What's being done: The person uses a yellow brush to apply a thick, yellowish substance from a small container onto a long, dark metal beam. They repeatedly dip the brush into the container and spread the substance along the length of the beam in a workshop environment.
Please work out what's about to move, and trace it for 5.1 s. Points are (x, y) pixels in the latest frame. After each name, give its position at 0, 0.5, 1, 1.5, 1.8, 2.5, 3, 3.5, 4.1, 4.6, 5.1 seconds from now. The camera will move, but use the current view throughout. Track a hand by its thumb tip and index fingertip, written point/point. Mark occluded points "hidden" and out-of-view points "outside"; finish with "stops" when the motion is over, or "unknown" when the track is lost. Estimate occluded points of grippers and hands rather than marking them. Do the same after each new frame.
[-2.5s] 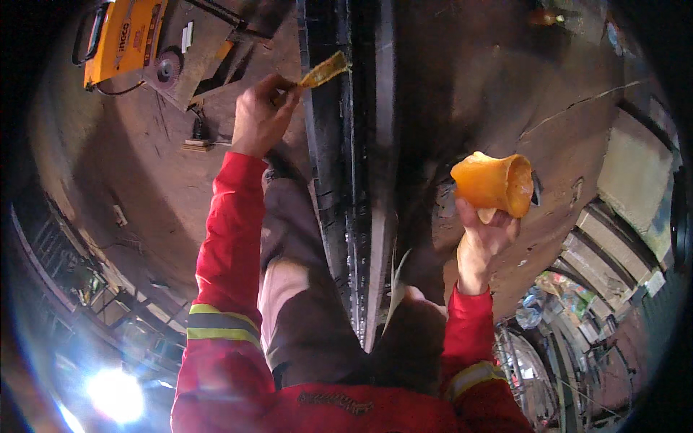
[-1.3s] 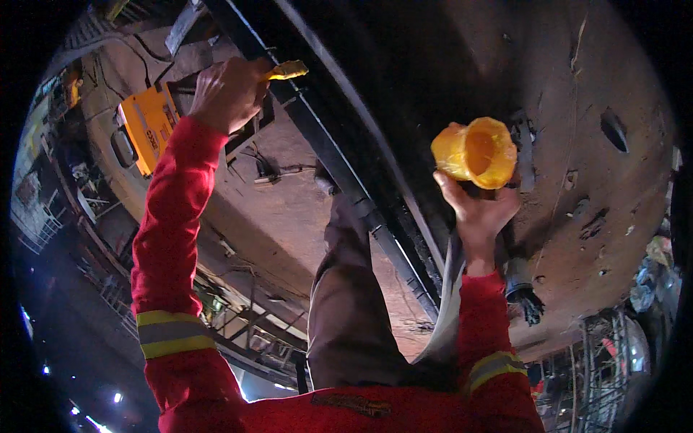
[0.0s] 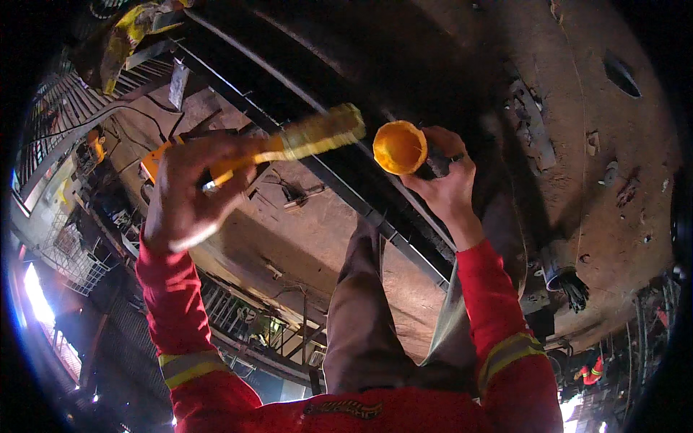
yellow paintbrush: (284, 144) (345, 173) (325, 182) (309, 193) (236, 197) (283, 144) (292, 132) (295, 148) (309, 148) (320, 162) (264, 110)
small yellow-orange container: (406, 149) (381, 156) (383, 149) (395, 141) (388, 146) (400, 148) (409, 146) (411, 141) (414, 136) (414, 132) (407, 129)
left hand: (253, 166)/(261, 142) (323, 188)/(336, 168) (305, 203)/(306, 183) (288, 216)/(288, 200) (225, 237)/(221, 221) (261, 161)/(267, 148) (277, 137)/(289, 131) (275, 151)/(289, 139) (295, 159)/(317, 141) (302, 162)/(312, 152) (250, 114)/(264, 101)
right hand: (403, 168)/(422, 133) (390, 172)/(400, 138) (390, 168)/(402, 134) (392, 162)/(410, 130) (387, 166)/(405, 135) (398, 168)/(416, 136) (407, 167)/(428, 134) (414, 162)/(436, 131) (413, 157)/(437, 124) (412, 155)/(432, 122) (407, 154)/(429, 118)

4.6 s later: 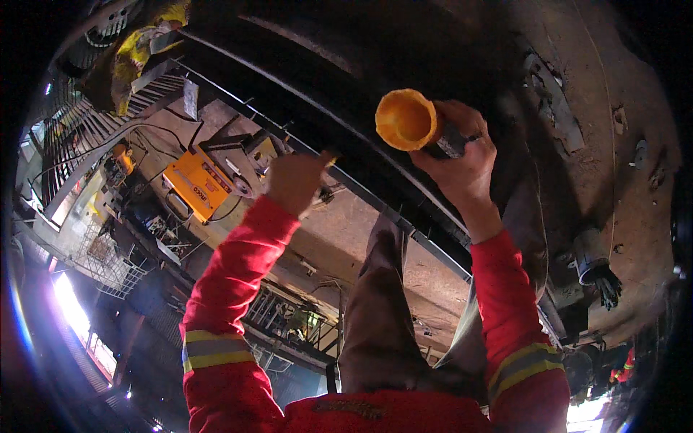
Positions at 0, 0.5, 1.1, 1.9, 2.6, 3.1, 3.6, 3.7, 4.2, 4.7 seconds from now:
yellow paintbrush: (327, 161) (265, 115) (284, 144) (328, 167) (358, 182) (312, 141) (331, 152) (335, 154) (353, 165) (336, 178)
small yellow-orange container: (413, 121) (407, 119) (401, 121) (409, 121) (410, 117) (434, 117) (467, 172) (470, 167) (463, 176) (471, 190)
left hand: (308, 162)/(318, 151) (253, 121)/(264, 106) (267, 148)/(282, 132) (312, 175)/(334, 152) (344, 185)/(355, 173) (303, 147)/(311, 140) (359, 181)/(366, 176) (365, 178)/(370, 172) (347, 172)/(342, 167) (327, 179)/(317, 175)
right hand: (414, 147)/(430, 108) (411, 146)/(427, 105) (407, 145)/(424, 107) (412, 147)/(433, 108) (419, 143)/(438, 104) (435, 142)/(456, 105) (453, 200)/(485, 171) (461, 190)/(492, 160) (463, 199)/(484, 165) (471, 208)/(493, 177)

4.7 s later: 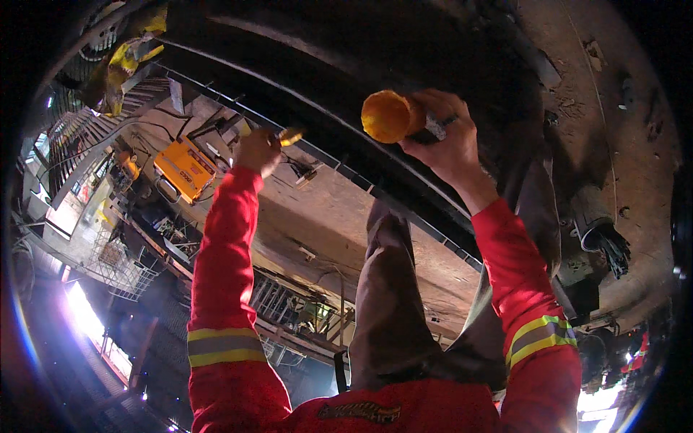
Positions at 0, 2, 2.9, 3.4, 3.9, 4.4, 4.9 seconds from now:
yellow paintbrush: (286, 139) (370, 112) (327, 103) (280, 128) (336, 134) (227, 169) (302, 151)
small yellow-orange container: (394, 117) (394, 108) (398, 89) (401, 80) (413, 74) (422, 66) (420, 80)
left hand: (276, 139)/(269, 138) (343, 127)/(342, 113) (297, 116)/(293, 114) (230, 169)/(229, 159) (298, 153)/(292, 155) (203, 195)/(210, 194) (289, 164)/(286, 154)
right hand: (402, 139)/(412, 98) (409, 128)/(417, 87) (408, 112)/(420, 71) (408, 103)/(424, 63) (417, 98)/(434, 55) (421, 90)/(441, 52) (418, 102)/(438, 67)

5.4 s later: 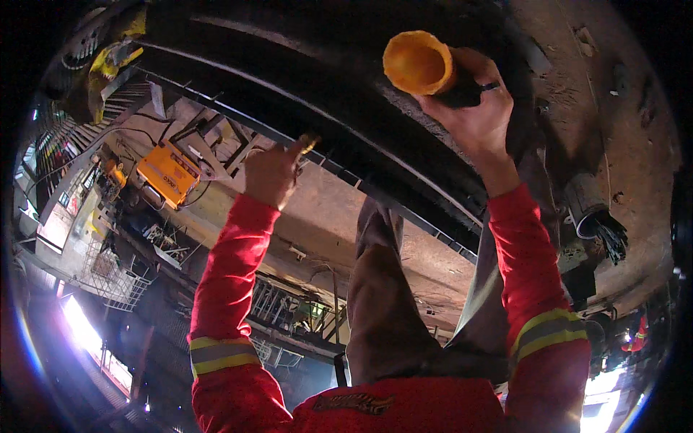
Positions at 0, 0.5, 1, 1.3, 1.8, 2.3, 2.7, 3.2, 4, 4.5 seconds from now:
yellow paintbrush: (302, 147) (329, 159) (332, 156) (327, 163) (331, 168) (326, 145) (307, 142) (315, 145) (284, 142) (312, 151)
small yellow-orange container: (422, 65) (428, 58) (424, 59) (424, 58) (417, 56) (411, 59) (408, 59) (408, 55) (411, 52) (405, 53)
left hand: (291, 161)/(295, 145) (322, 174)/(326, 155) (323, 166)/(342, 146) (312, 175)/(336, 148) (318, 190)/(325, 172) (309, 160)/(323, 145) (294, 160)/(311, 141) (297, 162)/(307, 144) (277, 164)/(280, 147) (299, 168)/(303, 156)

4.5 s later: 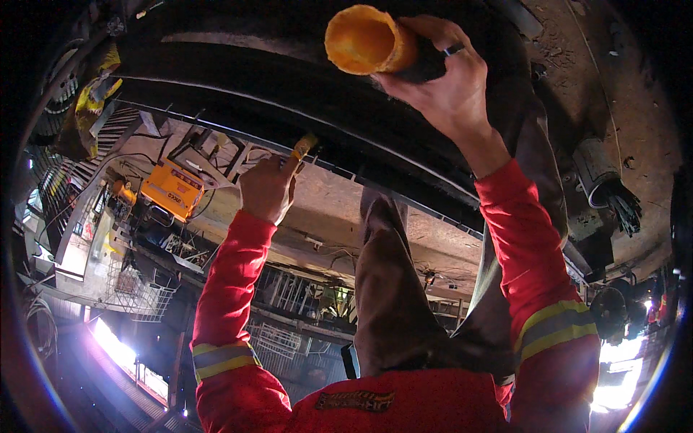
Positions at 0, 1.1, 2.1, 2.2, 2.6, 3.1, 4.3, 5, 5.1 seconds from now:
yellow paintbrush: (300, 152) (296, 144) (257, 149) (283, 160) (284, 158) (275, 156) (222, 138) (275, 152) (288, 154)
small yellow-orange container: (369, 41) (370, 41) (367, 48) (369, 49) (369, 60) (256, 352) (390, 272) (343, 160) (339, 155)
left hand: (291, 171)/(292, 159) (291, 154)/(288, 137) (257, 168)/(253, 155) (277, 181)/(274, 168) (282, 180)/(281, 164) (274, 171)/(271, 163) (222, 149)/(215, 144) (265, 161)/(260, 161) (282, 165)/(278, 167)
right hand: (385, 67)/(403, 25) (384, 69)/(403, 26) (376, 74)/(390, 30) (379, 76)/(391, 33) (366, 92)/(379, 44) (284, 317)/(259, 326) (367, 271)/(401, 269) (333, 167)/(356, 153) (334, 163)/(353, 147)

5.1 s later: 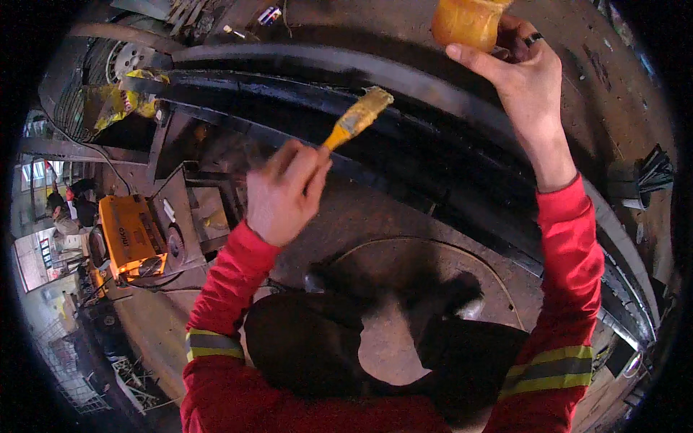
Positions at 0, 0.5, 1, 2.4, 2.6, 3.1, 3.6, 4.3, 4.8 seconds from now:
yellow paintbrush: (346, 126) (239, 106) (236, 131) (317, 183) (322, 182) (284, 145) (297, 153) (194, 110) (327, 105)
small yellow-orange container: (469, 19) (485, 45) (488, 79) (410, 159) (410, 148) (404, 150) (445, 119) (507, 99) (565, 108)
left hand: (322, 162)/(317, 155) (241, 123)/(231, 124) (236, 151)/(226, 150) (272, 204)/(261, 196) (286, 206)/(276, 190) (241, 171)/(231, 161) (239, 194)/(224, 183) (180, 153)/(164, 143) (306, 113)/(299, 103)
right hand: (458, 51)/(481, 20) (466, 88)/(491, 52) (467, 123)/(499, 83) (417, 197)/(439, 151) (414, 191)/(441, 146) (412, 194)/(441, 146) (424, 171)/(461, 131) (477, 138)/(514, 106) (529, 140)/(563, 114)

